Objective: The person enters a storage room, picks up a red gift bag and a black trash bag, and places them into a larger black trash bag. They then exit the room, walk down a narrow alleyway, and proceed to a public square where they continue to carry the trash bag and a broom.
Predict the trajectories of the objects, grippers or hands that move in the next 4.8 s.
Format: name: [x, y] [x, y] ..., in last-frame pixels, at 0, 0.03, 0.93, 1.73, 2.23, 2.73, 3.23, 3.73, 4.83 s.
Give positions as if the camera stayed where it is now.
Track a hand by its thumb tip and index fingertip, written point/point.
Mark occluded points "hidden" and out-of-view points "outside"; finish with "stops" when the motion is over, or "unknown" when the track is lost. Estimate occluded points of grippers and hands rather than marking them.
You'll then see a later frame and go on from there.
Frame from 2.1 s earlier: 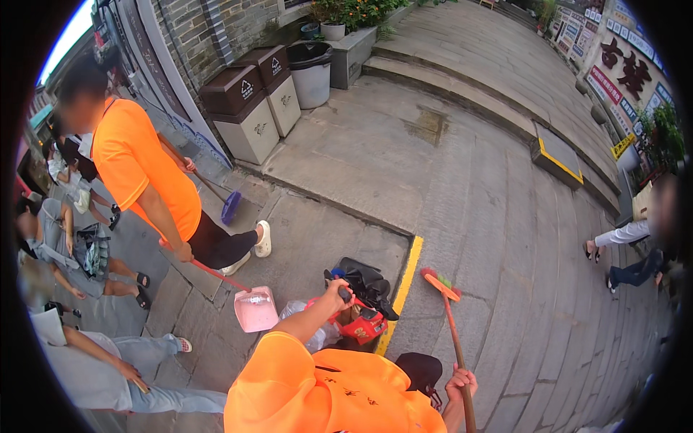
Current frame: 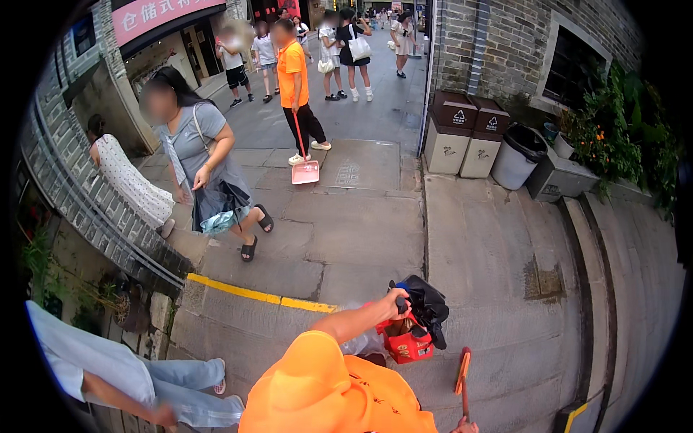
orange broom with wooden handle: [463, 384] [467, 382] [429, 290] [418, 278] [414, 274] [403, 266] [401, 260] [416, 267] [368, 274]
red gift bag bundled with dustpan and clear plastic: [406, 340] [407, 340] [367, 311] [366, 305] [365, 303] [363, 301] [363, 301] [363, 306] [347, 316]
black folded umbrella: [427, 304] [426, 303] [364, 276] [361, 271] [358, 270] [357, 269] [356, 268] [350, 276] [334, 291]
left hand: [409, 296]/[406, 299] [407, 295]/[404, 298] [346, 275]/[346, 278] [341, 271]/[343, 276] [340, 270]/[342, 274] [339, 269]/[340, 273] [338, 270]/[339, 274] [328, 281]/[333, 285] [313, 305]/[317, 307]
right hand: [475, 415]/[463, 410] [478, 412]/[465, 407] [477, 339]/[463, 340] [468, 328]/[455, 329] [466, 325]/[452, 327] [458, 318]/[445, 320] [453, 314]/[440, 316] [456, 302]/[445, 307] [400, 315]/[401, 318]

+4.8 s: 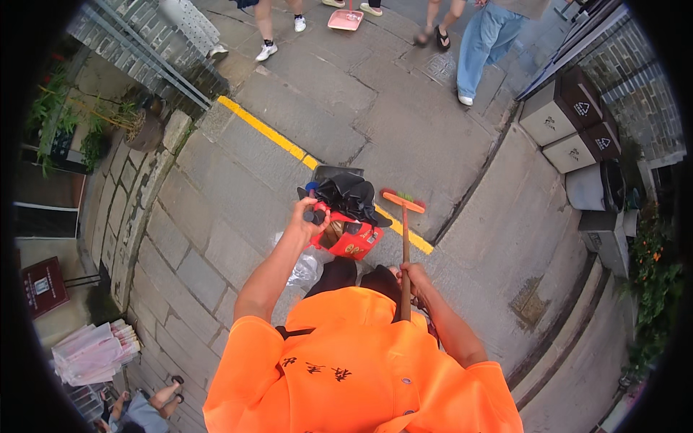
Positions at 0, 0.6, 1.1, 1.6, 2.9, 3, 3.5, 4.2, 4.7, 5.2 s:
orange broom with wooden handle: [405, 233] [398, 233] [381, 235] [381, 235] [381, 235] [381, 235] [381, 235] [381, 235] [381, 235] [399, 241]
red gift bag bundled with dustpan and clear plastic: [346, 235] [345, 241] [340, 241] [339, 241] [323, 243] [322, 238] [327, 242] [344, 248] [340, 251] [341, 242]
black folded umbrella: [349, 196] [349, 198] [349, 195] [350, 194] [358, 191] [356, 188] [350, 186] [356, 184] [357, 196] [343, 197]
left hand: [314, 201]/[318, 205] [319, 197]/[321, 202] [318, 199]/[320, 203] [322, 204]/[323, 209] [314, 215]/[318, 218] [311, 214]/[315, 218] [312, 217]/[314, 220] [321, 210]/[326, 212] [322, 212]/[322, 215] [312, 208]/[310, 211]
right hand: [402, 266]/[401, 270] [403, 252]/[409, 247] [371, 232]/[368, 224] [358, 215]/[353, 214] [343, 216]/[344, 210] [349, 216]/[350, 210] [347, 219]/[349, 210] [328, 223]/[333, 212] [341, 218]/[343, 212] [382, 269]/[386, 261]

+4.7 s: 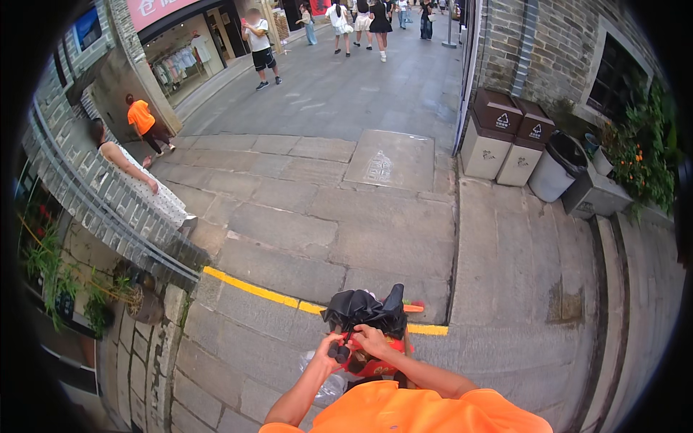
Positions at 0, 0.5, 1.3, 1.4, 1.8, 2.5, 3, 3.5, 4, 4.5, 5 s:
orange broom with wooden handle: [408, 325] [414, 328] [416, 322] [413, 319] [423, 295] [427, 192] [404, 130] [382, 100] [370, 112] [368, 114] [358, 112]
red gift bag bundled with dustpan and clear plastic: [370, 359] [368, 354] [342, 349] [340, 351] [333, 346] [339, 270] [349, 211] [346, 177] stops
black folded umbrella: [364, 312] [352, 317] [316, 323] [313, 325] [303, 320] [308, 256] [323, 198] [322, 170] [321, 170] [319, 170] [320, 178]
left hand: [341, 335]/[342, 339] [331, 336]/[329, 340] [301, 342]/[302, 346] [300, 342]/[300, 346] [291, 333]/[292, 337] [294, 270]/[297, 269] [311, 214]/[313, 216] [315, 184]/[318, 186] [320, 182]/[322, 183] [323, 179]/[326, 182] [326, 186]/[329, 188]
right hand: [359, 334]/[358, 329] [413, 357]/[413, 351] [435, 328]/[435, 329] [442, 325]/[442, 327] [456, 306]/[458, 309] [456, 207]/[458, 209] [427, 145]/[429, 146] [401, 115]/[403, 116] [383, 122]/[385, 122] [376, 119]/[377, 118] [365, 113]/[366, 112]

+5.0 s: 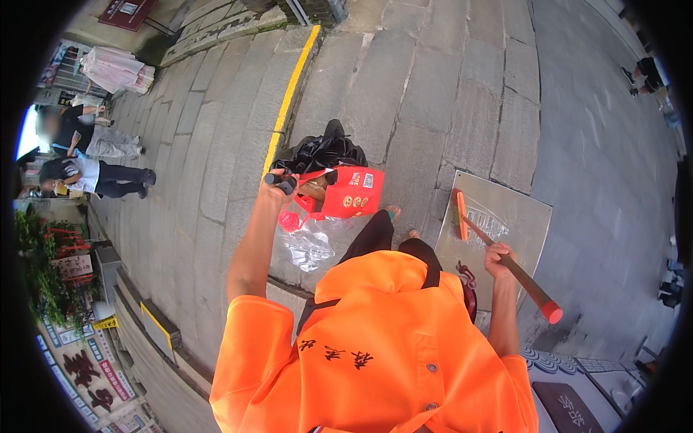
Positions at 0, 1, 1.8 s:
orange broom with wooden handle: [480, 233] [480, 178] [444, 168]
black folded umbrella: [322, 152] [321, 160] [308, 166]
left hand: [281, 170]/[290, 173] [281, 186]/[293, 182] [278, 194]/[286, 192]
right hand: [502, 244]/[503, 247] [493, 180]/[495, 184] [452, 159]/[450, 161]

